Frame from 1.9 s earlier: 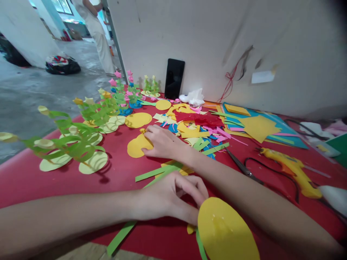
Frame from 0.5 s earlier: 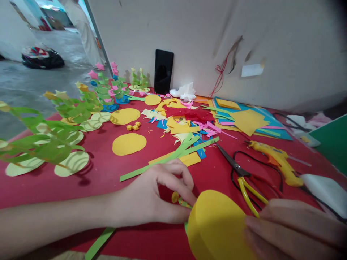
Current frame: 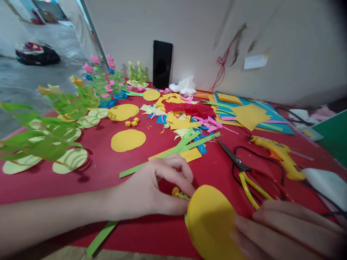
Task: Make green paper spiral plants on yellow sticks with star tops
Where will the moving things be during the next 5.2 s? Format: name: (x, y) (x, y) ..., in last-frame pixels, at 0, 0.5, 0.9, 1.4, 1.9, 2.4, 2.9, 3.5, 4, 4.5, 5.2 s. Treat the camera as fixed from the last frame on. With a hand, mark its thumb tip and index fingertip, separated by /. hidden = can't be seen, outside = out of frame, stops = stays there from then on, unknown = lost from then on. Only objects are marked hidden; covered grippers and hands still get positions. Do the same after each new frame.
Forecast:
yellow paper disc: hidden (211, 226) (207, 226) (209, 223) (211, 220) (226, 163) (224, 155) (221, 151) (222, 145) (219, 157) (217, 178)
green paper spiral plant on yellow stick: (185, 201) (186, 201) (186, 201) (185, 200) (203, 201) (225, 202) (229, 199) (231, 193) (233, 185) (235, 200) (232, 219)
left hand: (197, 214)/(201, 212) (198, 214)/(203, 215) (199, 213)/(204, 213) (198, 216)/(203, 217) (197, 204)/(205, 209) (225, 169)/(231, 160) (235, 166)/(236, 166) (222, 157)/(225, 156) (220, 155)/(230, 128) (207, 161)/(245, 149) (229, 179)/(292, 172)

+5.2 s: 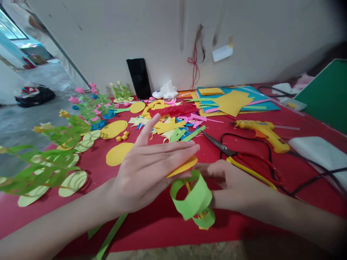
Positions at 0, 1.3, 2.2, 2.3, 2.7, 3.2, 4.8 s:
yellow paper disc: (182, 168) (184, 155) (187, 145) (187, 144) (186, 151) (181, 158) (191, 142)
green paper spiral plant on yellow stick: (194, 198) (196, 185) (205, 180) (205, 180) (201, 185) (196, 196) (208, 183)
left hand: (187, 166)/(218, 149) (183, 174)/(201, 132) (169, 152)/(197, 136) (170, 152)/(198, 137) (174, 153)/(196, 138) (177, 159)/(198, 152) (165, 150)/(182, 144)
right hand: (192, 206)/(192, 205) (196, 191)/(193, 190) (197, 186)/(189, 168) (197, 185)/(190, 167) (196, 197)/(191, 185) (191, 212)/(187, 207) (199, 181)/(197, 187)

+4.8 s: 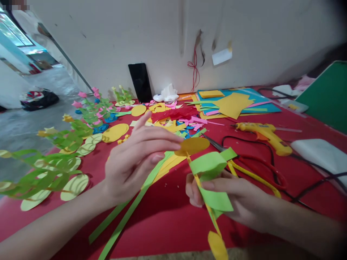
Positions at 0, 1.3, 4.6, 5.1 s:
yellow paper disc: (191, 147) (186, 179) (122, 120) (123, 119)
green paper spiral plant on yellow stick: (209, 188) (190, 159) (121, 109) (122, 110)
left hand: (165, 155)/(183, 149) (190, 168)/(190, 168) unknown
right hand: (200, 186)/(198, 192) (202, 150)/(206, 185) (120, 103)/(122, 99) (130, 102)/(133, 98)

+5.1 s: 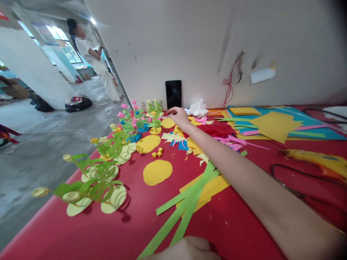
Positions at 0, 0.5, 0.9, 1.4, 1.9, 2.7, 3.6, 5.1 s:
bunch of long green paper strips: (187, 200) (187, 200) (187, 200) (189, 197) (190, 191) (188, 189) (193, 182) (189, 173)
right hand: (165, 114)/(166, 111) (224, 174)/(226, 181) (265, 218)/(240, 205) (241, 208)/(221, 193) (242, 204)/(225, 190) (242, 203)/(225, 189) (243, 202)/(228, 190) (223, 178)/(218, 177)

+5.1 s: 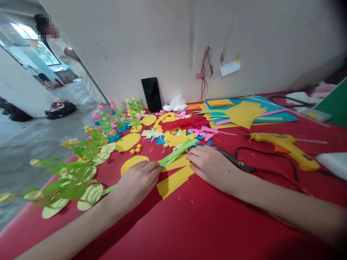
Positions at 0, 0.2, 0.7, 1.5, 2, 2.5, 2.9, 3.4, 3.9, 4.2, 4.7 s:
bunch of long green paper strips: (163, 164) (163, 163) (163, 164) (191, 153) stops
yellow rectangular paper strip: (179, 178) (179, 178) (181, 176) (203, 184) (203, 162) (221, 179) (225, 181) (218, 175) (225, 184) (225, 185) (220, 181)
left hand: (159, 173)/(160, 175) (159, 174)/(159, 177) (158, 173)/(162, 174) (202, 179)/(196, 188) (202, 160)/(206, 166) (196, 155)/(204, 154) (199, 161)/(204, 158) (203, 164)/(205, 165) (204, 167)/(211, 169) (204, 167)/(212, 175) (206, 169)/(205, 172)
right hand: (192, 165)/(189, 165) (187, 164)/(187, 161) (180, 158)/(180, 154) (206, 156)/(205, 157) (214, 147)/(214, 148) (221, 158)/(228, 163) (224, 161)/(231, 167) (217, 165)/(218, 170) (220, 164)/(217, 171) (219, 166)/(218, 172) (217, 168)/(215, 174)

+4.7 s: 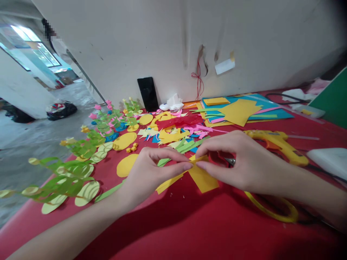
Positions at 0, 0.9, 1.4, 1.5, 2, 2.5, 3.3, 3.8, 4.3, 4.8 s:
yellow rectangular paper strip: (203, 176) (197, 174) (195, 183) (196, 183) (185, 194) (190, 199) (191, 195) (195, 166) (194, 186) (196, 178)
left hand: (192, 165)/(191, 168) (190, 163)/(187, 167) (194, 173)/(184, 174) (195, 176)/(184, 177) (195, 178)/(183, 181) (196, 181)/(192, 185) (192, 177)/(193, 184) (186, 161)/(186, 164) (191, 173)/(183, 175) (189, 165)/(192, 171)
right hand: (201, 164)/(200, 169) (202, 165)/(198, 170) (201, 174)/(193, 175) (200, 175)/(195, 176) (199, 178)/(198, 183) (203, 178)/(201, 183) (202, 175)/(200, 178) (194, 163)/(198, 164) (193, 170)/(193, 169) (196, 164)/(196, 168)

